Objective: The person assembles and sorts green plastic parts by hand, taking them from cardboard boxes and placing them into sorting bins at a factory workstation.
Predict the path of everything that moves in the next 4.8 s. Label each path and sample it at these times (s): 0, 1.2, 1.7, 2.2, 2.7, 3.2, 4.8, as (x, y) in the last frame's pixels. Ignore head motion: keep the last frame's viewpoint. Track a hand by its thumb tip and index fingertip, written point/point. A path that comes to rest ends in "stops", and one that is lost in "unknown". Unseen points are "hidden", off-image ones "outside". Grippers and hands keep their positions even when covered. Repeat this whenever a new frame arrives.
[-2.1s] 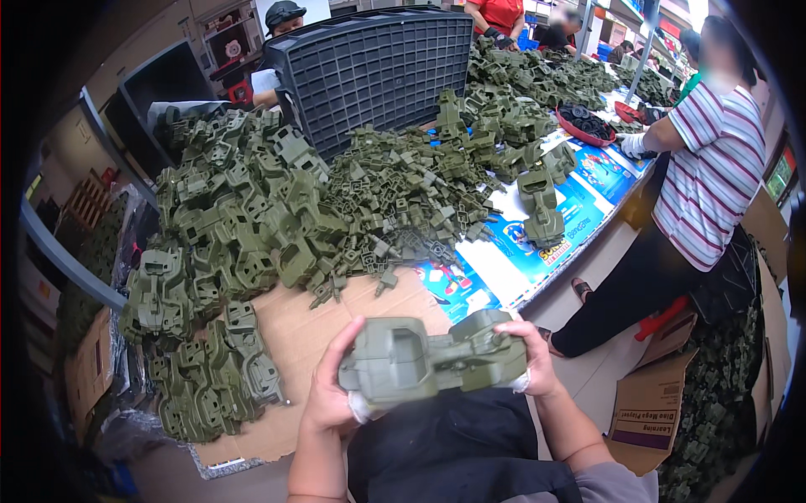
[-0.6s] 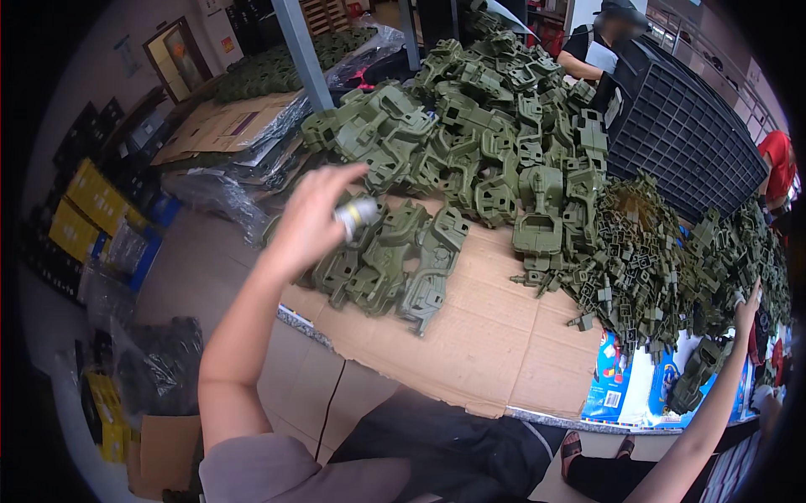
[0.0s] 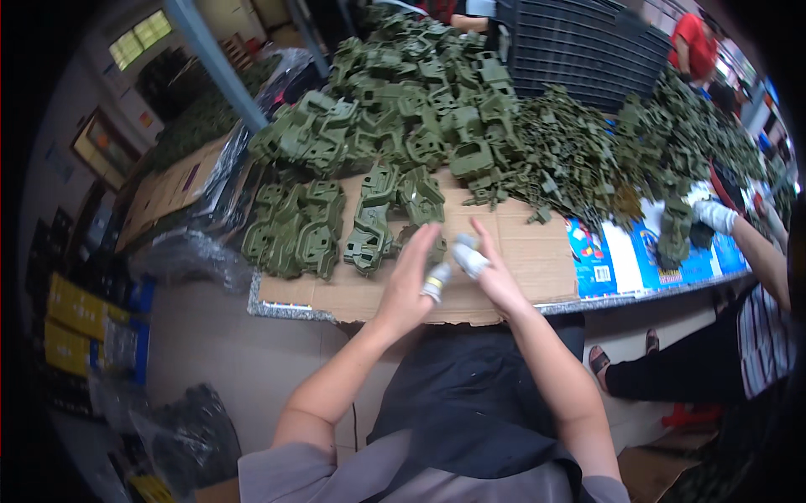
green plastic vehicle half shell: (371, 220) (423, 324) (453, 385) (453, 399) (449, 398) (443, 387) (476, 393)
small green plastic insert: hidden hidden (564, 300) (497, 385) (488, 382) hidden hidden
left hand: (442, 271)/(431, 224) (397, 326)/(443, 300) (465, 371)/(484, 360) (479, 384)/(490, 380) (473, 389)/(481, 382) (468, 375)/(476, 375) (483, 368)/(493, 359)
right hand: (460, 254)/(478, 219) (569, 216)/(566, 198) (573, 322)/(573, 303) (510, 402)/(503, 392) (501, 398)/(490, 386) (494, 388)/(482, 373) (498, 419)/(482, 409)

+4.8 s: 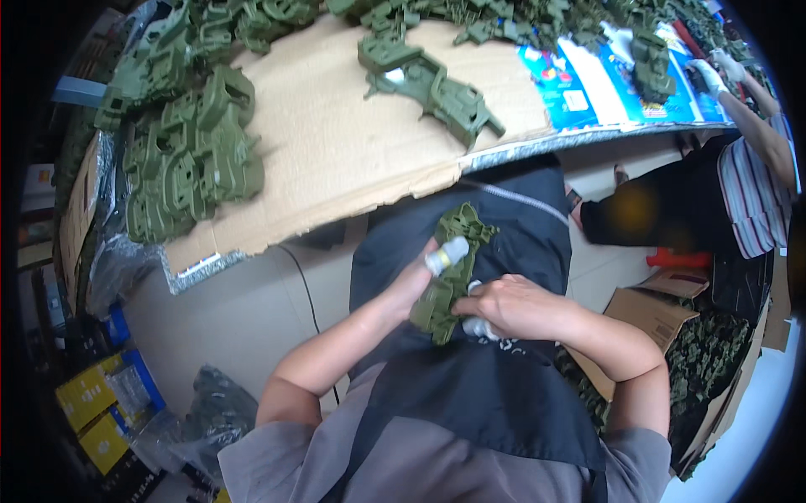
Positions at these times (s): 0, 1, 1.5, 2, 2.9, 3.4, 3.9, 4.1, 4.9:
green plastic vehicle half shell: (450, 274) (360, 212) (349, 207) (346, 217) (386, 210) (384, 219) (461, 291) (459, 311) (454, 309)
green plastic vehicle half shell: (428, 88) (385, 194) (381, 199) (374, 206) (408, 200) (404, 210) (471, 277) (474, 300) (470, 300)
left hand: (448, 244)/(456, 227) (379, 211)/(337, 162) (349, 208)/(321, 172) (335, 210)/(336, 177) (404, 226)/(388, 167) (417, 227)/(399, 183) (450, 326)/(419, 251) (453, 327)/(474, 264) (443, 318)/(482, 270)
right hand: (487, 308)/(464, 302) (438, 278)/(451, 210) (420, 298)/(427, 223) (417, 304)/(417, 227) (444, 292)/(465, 200) (445, 299)/(460, 202) (504, 313)/(497, 243) (504, 317)/(490, 267) (498, 320)/(486, 280)

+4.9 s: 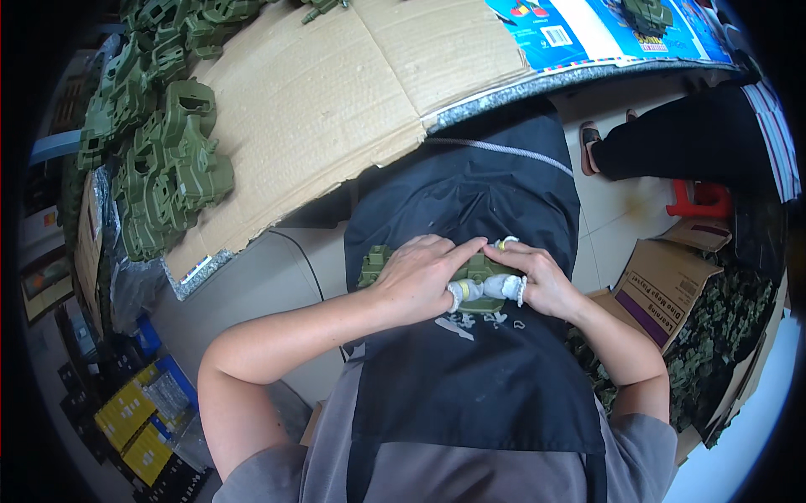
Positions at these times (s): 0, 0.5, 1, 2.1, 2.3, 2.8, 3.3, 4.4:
green plastic vehicle half shell: (451, 279) (429, 263) (458, 264) (509, 192) (488, 170) (708, 41) (673, 3) (676, 5)
green plastic vehicle half shell: (463, 269) (426, 251) (457, 252) (519, 170) (496, 150) (708, 33) outside (680, 3)
left hand: (439, 290)/(476, 235) (418, 284)/(415, 219) (419, 271)/(431, 214) (411, 279)/(307, 116) (428, 244)/(333, 107) (253, 71)/(175, 22) (155, 95)/(127, 77) (233, 221)/(267, 132)
right hand: (500, 288)/(484, 246) (452, 281)/(442, 214) (464, 261)/(424, 205) (575, 220)/(589, 138) (563, 209)/(577, 133) (714, 73)/(732, 76) (670, 40)/(689, 25) (429, 142)/(366, 29)

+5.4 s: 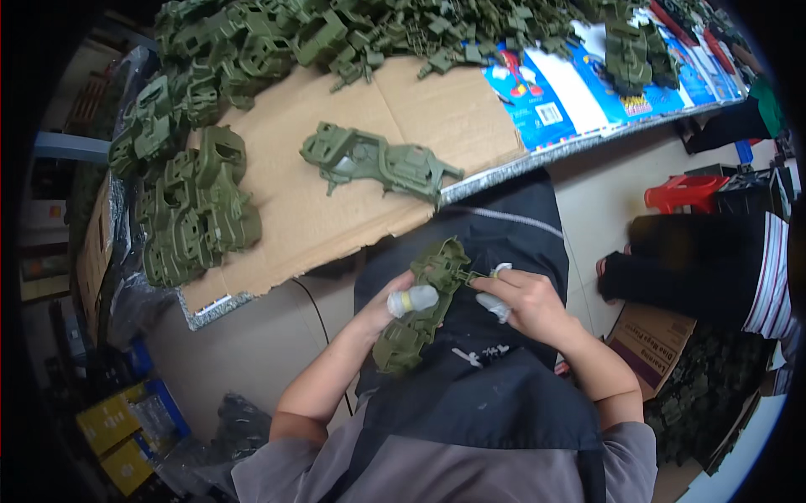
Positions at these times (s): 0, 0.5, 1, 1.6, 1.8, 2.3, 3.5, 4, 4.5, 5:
green plastic vehicle half shell: (422, 306) (421, 319) (425, 313) (431, 297) (434, 295) (444, 303) (322, 263) (335, 267) (386, 301) (431, 337)
green plastic vehicle half shell: (378, 163) (378, 163) (378, 163) (378, 163) (378, 163) (378, 163) (389, 187) (356, 248) (388, 287) (439, 326)
small green plastic insert: hidden hidden hidden hidden (526, 145) (457, 334) hidden hidden hidden hidden
left hand: (423, 294)/(439, 268) (434, 313)/(444, 284) (443, 315)/(450, 285) (415, 275)/(447, 282) (418, 270)/(449, 281) (433, 277)/(451, 277) (320, 275)/(301, 234) (357, 271)/(338, 236) (281, 353)/(203, 322) (418, 342)/(447, 292)
right hand: (498, 300)/(482, 284) (496, 305)/(469, 289) (488, 297)/(467, 283) (545, 69)/(544, 54) (559, 169)/(538, 138) (497, 341)/(469, 336) (424, 260)/(428, 191) (408, 324)/(391, 267) (452, 325)/(432, 262) (478, 332)/(455, 299)

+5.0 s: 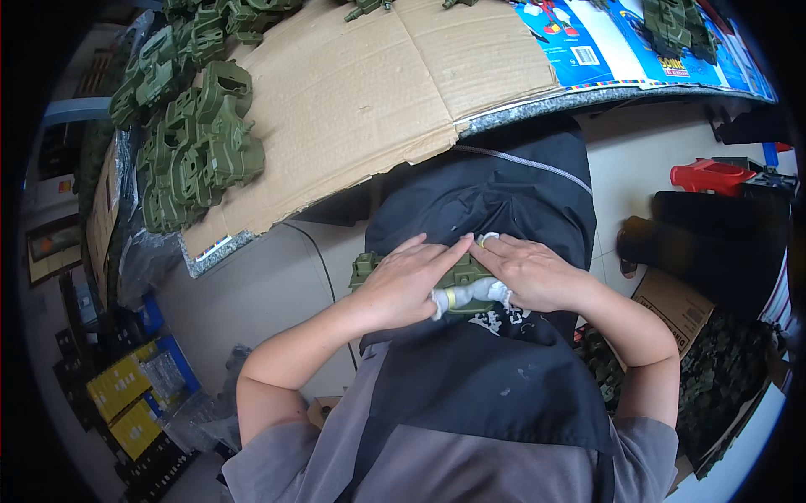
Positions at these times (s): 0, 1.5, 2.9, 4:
green plastic vehicle half shell: (447, 284) (441, 275) (431, 257) (513, 254)
green plastic vehicle half shell: (456, 273) (451, 262) (428, 247) (513, 231)
left hand: (432, 288)/(468, 235) (437, 277)/(453, 234) (407, 285)/(412, 221) (450, 269)/(461, 176)
right hand: (498, 283)/(476, 244) (486, 276)/(461, 240) (424, 275)/(405, 212) (516, 244)/(508, 166)

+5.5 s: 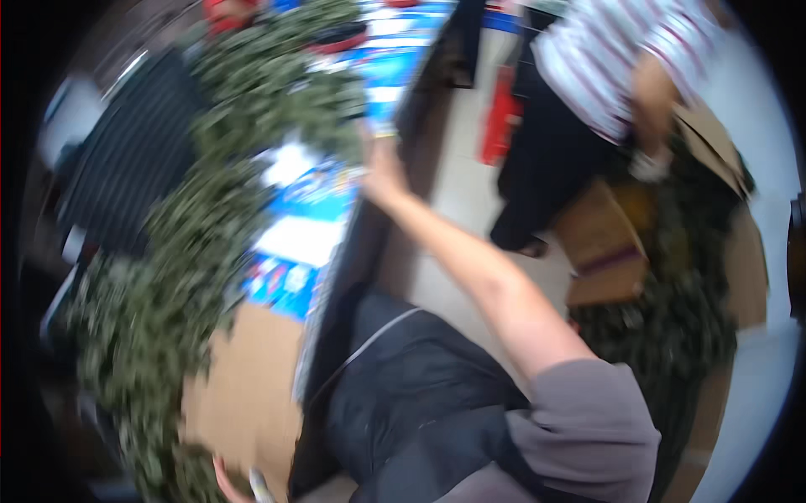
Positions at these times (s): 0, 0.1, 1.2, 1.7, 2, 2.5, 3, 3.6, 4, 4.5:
green plastic vehicle half shell: (338, 128) (367, 132) stops
green plastic vehicle half shell: (338, 119) (370, 123) stops
green plastic vehicle half shell: hidden hidden hidden (319, 496) (312, 437) (298, 464) (332, 473) (346, 443) (374, 451) (390, 454)
green plastic vehicle half shell: hidden hidden hidden (339, 492) (330, 429) (340, 404) (262, 392) stops
left hand: (250, 474)/(212, 459) (239, 473)/(201, 462) (158, 453)/(138, 449) outside (258, 437)/(206, 416) (339, 465)/(290, 445) (327, 471)/(323, 447) (339, 441)/(347, 419) (366, 437)/(371, 422) (398, 447)/(389, 420)
right hand: (348, 175)/(357, 126) (386, 160)/(394, 119) (428, 340)/(415, 305) (356, 486)/(291, 452) (369, 444)/(324, 393) (390, 419)/(345, 380) (272, 327)/(239, 309) (371, 404)/(356, 398) (407, 423)/(401, 419) (424, 410)/(401, 414)

